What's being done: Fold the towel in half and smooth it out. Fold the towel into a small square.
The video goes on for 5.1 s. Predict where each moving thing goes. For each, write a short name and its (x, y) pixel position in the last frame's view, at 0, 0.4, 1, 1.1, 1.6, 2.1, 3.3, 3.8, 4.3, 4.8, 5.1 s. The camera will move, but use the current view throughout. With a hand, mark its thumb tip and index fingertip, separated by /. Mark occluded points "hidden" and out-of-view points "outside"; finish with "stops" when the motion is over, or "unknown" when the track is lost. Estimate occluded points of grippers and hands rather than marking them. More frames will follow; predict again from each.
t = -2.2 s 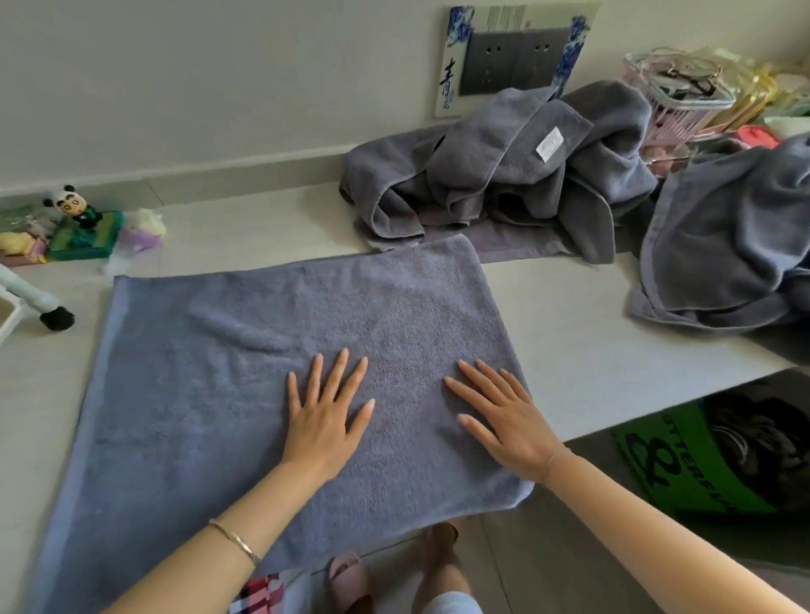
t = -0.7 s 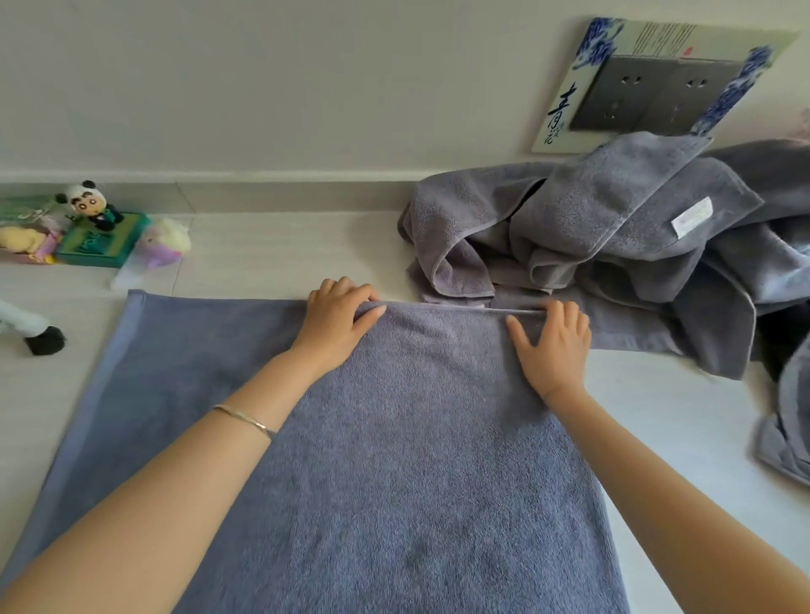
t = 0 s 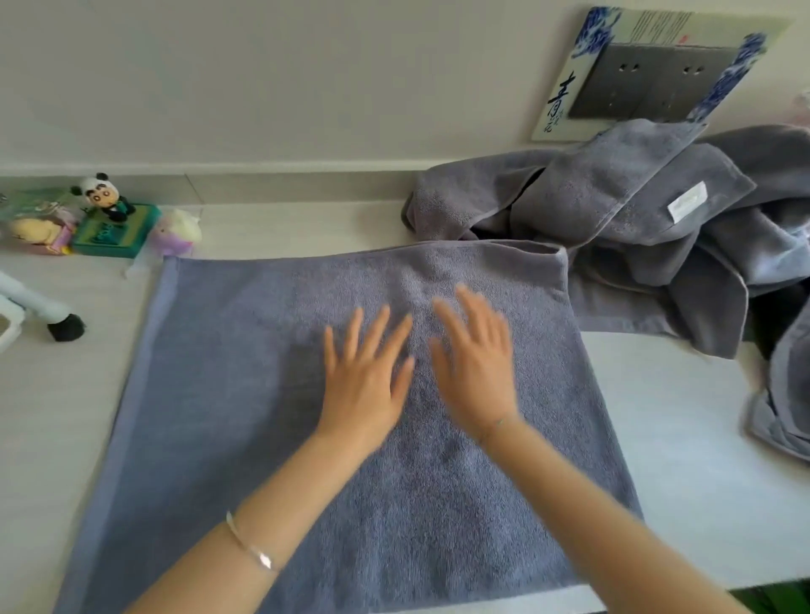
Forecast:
gray-purple towel: (354, 418) (350, 420) (350, 444) (338, 459) (230, 468) (204, 471) (283, 503) (300, 476) (296, 444) (303, 433) (293, 442)
left hand: (407, 359)/(404, 323) (394, 396)/(384, 358) (301, 550)/(296, 486) (259, 554)/(254, 494) outside/(79, 584) outside (187, 483)/(188, 472) (212, 312)/(214, 329) (221, 341)/(216, 341) (199, 330)/(179, 349) (220, 333)/(182, 296)
right hand: (437, 339)/(440, 304) (540, 428)/(548, 385) (629, 523)/(622, 524) (627, 517)/(610, 517) (83, 584)/(131, 585) outside (316, 526)/(336, 512) (273, 348)/(286, 326) (271, 330)/(269, 298) (255, 301)/(277, 290) (309, 289)/(316, 265)

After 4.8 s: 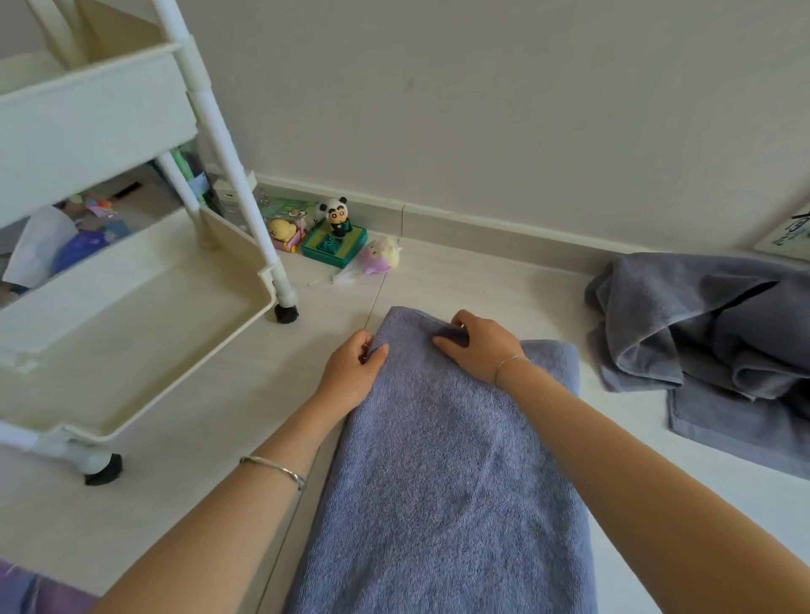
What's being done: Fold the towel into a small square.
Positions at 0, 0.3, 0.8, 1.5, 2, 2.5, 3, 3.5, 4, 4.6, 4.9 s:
gray-purple towel: (456, 475) (456, 483) (469, 468) (466, 483) (460, 505) (461, 526) outside (473, 539) (463, 523) (466, 532) (456, 547)
left hand: (386, 346)/(371, 358) (414, 356)/(393, 314) (459, 390)/(444, 341) (405, 515)/(390, 445) outside/(418, 567) outside/(421, 578) outside/(355, 596) (370, 486)/(362, 487) (362, 467)/(346, 468) (437, 521)/(428, 442) (402, 520)/(343, 424)
right hand: (437, 334)/(453, 328) (498, 339)/(506, 318) (516, 384)/(520, 349) (551, 591)/(553, 526) outside outside outside (599, 543)/(583, 551) (582, 512)/(589, 541) (503, 533)/(514, 459) (549, 553)/(582, 469)

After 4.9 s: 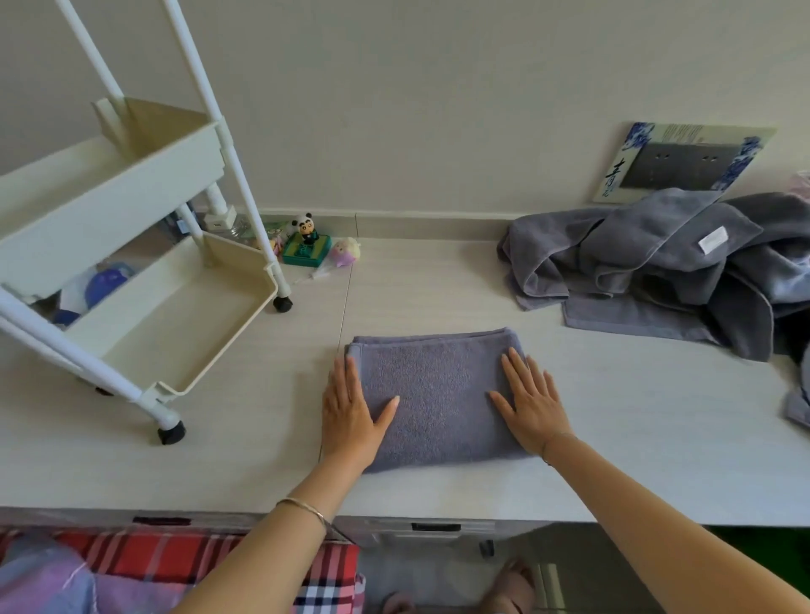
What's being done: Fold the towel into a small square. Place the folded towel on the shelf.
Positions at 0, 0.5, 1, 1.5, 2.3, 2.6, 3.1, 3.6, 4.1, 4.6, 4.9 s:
gray-purple towel: (437, 399) (447, 410) (435, 358) (399, 82) hidden hidden outside outside outside outside outside
left hand: (400, 396)/(347, 357) (406, 405)/(388, 392) (458, 280)/(432, 208) (342, 51)/(299, 36) unknown
right hand: (493, 392)/(508, 350) (419, 419)/(403, 335) (446, 294)/(463, 255) outside unknown

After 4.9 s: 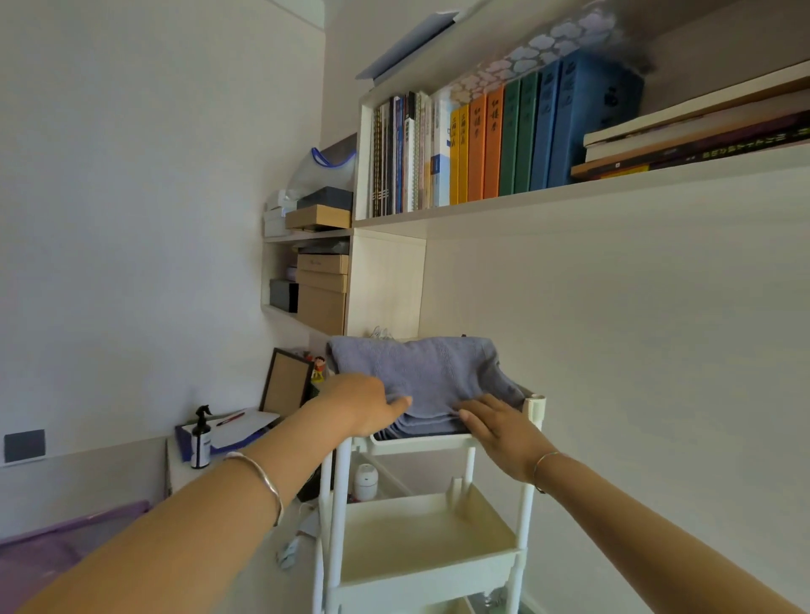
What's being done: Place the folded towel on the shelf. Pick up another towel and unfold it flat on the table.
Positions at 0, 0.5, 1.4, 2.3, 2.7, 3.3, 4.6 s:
gray-purple towel: (424, 382) (407, 384) hidden hidden hidden hidden hidden
left hand: (408, 394)/(371, 421) (569, 452)/(544, 437) unknown
right hand: (463, 413)/(454, 412) (698, 514)/(675, 476) unknown

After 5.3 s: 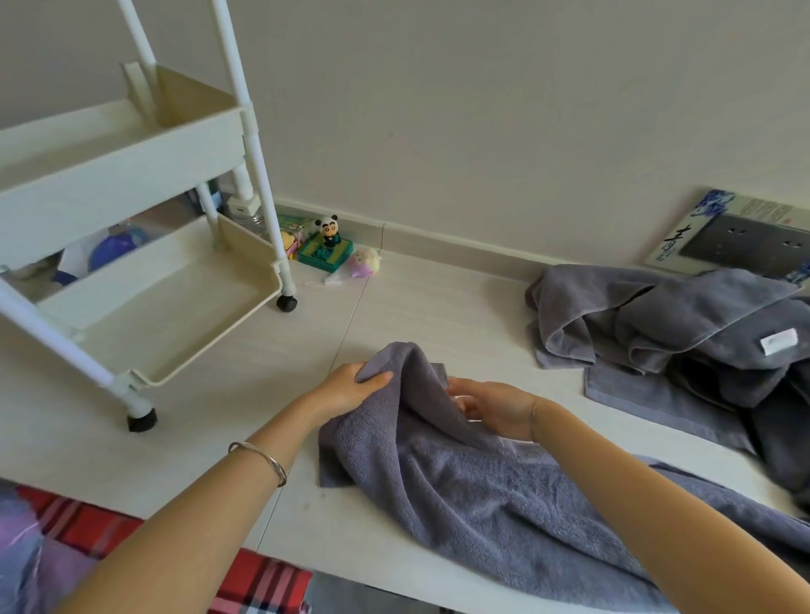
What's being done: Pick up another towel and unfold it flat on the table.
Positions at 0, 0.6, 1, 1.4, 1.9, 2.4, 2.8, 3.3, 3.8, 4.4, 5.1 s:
gray-purple towel: (532, 506) (535, 520) (480, 429) (394, 402) (380, 402) (380, 402) (430, 399) (452, 438) (467, 451) (474, 456) (474, 434)
white three-tier rolling cart: (133, 171) (133, 171) (133, 171) (133, 171) (107, 182) (39, 175) (67, 162) stops
left hand: (392, 372)/(392, 380) (372, 394)/(339, 410) (324, 328)/(338, 348) (256, 351)/(258, 346) (259, 332)/(246, 300) (229, 319)/(210, 293) (292, 417)/(298, 412) (287, 448)/(274, 474) (317, 458)/(310, 422) (378, 390)/(372, 360) (367, 359)/(356, 331)
right hand: (445, 383)/(438, 402) (432, 429)/(434, 432) (420, 213)/(417, 213) (357, 300)/(358, 281) (257, 251)/(275, 225) (235, 259)/(241, 246) (329, 416)/(333, 423) (339, 503)/(323, 503) (338, 511)/(323, 481) (517, 397)/(518, 402) (491, 324)/(493, 326)

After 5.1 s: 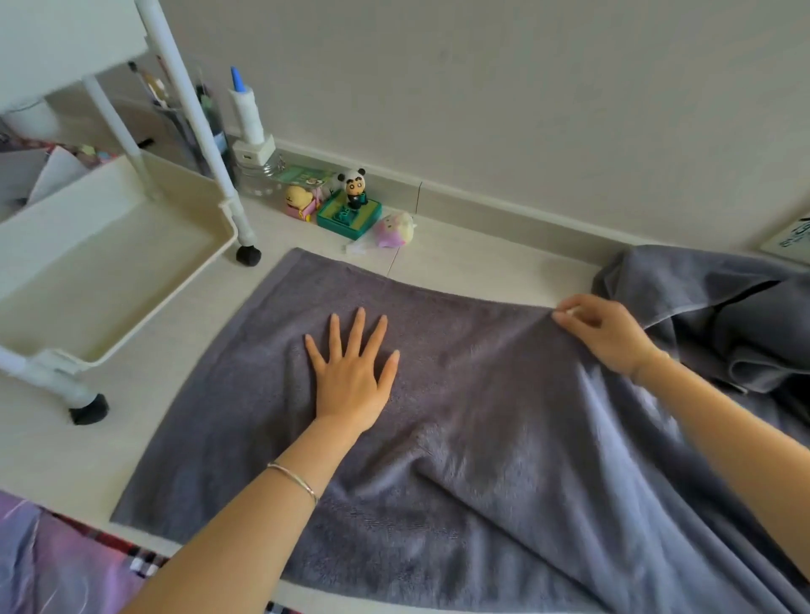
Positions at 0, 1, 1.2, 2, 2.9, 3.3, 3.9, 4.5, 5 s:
gray-purple towel: (519, 449) (516, 430) (535, 434) (544, 454) (572, 452) (645, 485) outside outside (766, 543)
left hand: (395, 353)/(382, 314) (511, 480)/(515, 430) (515, 516)/(527, 459) (611, 541)/(620, 490) outside outside outside outside outside
right hand: (554, 317)/(555, 321) (604, 418)/(595, 397) (606, 507)/(584, 460) (730, 542)/(714, 502) outside outside unknown

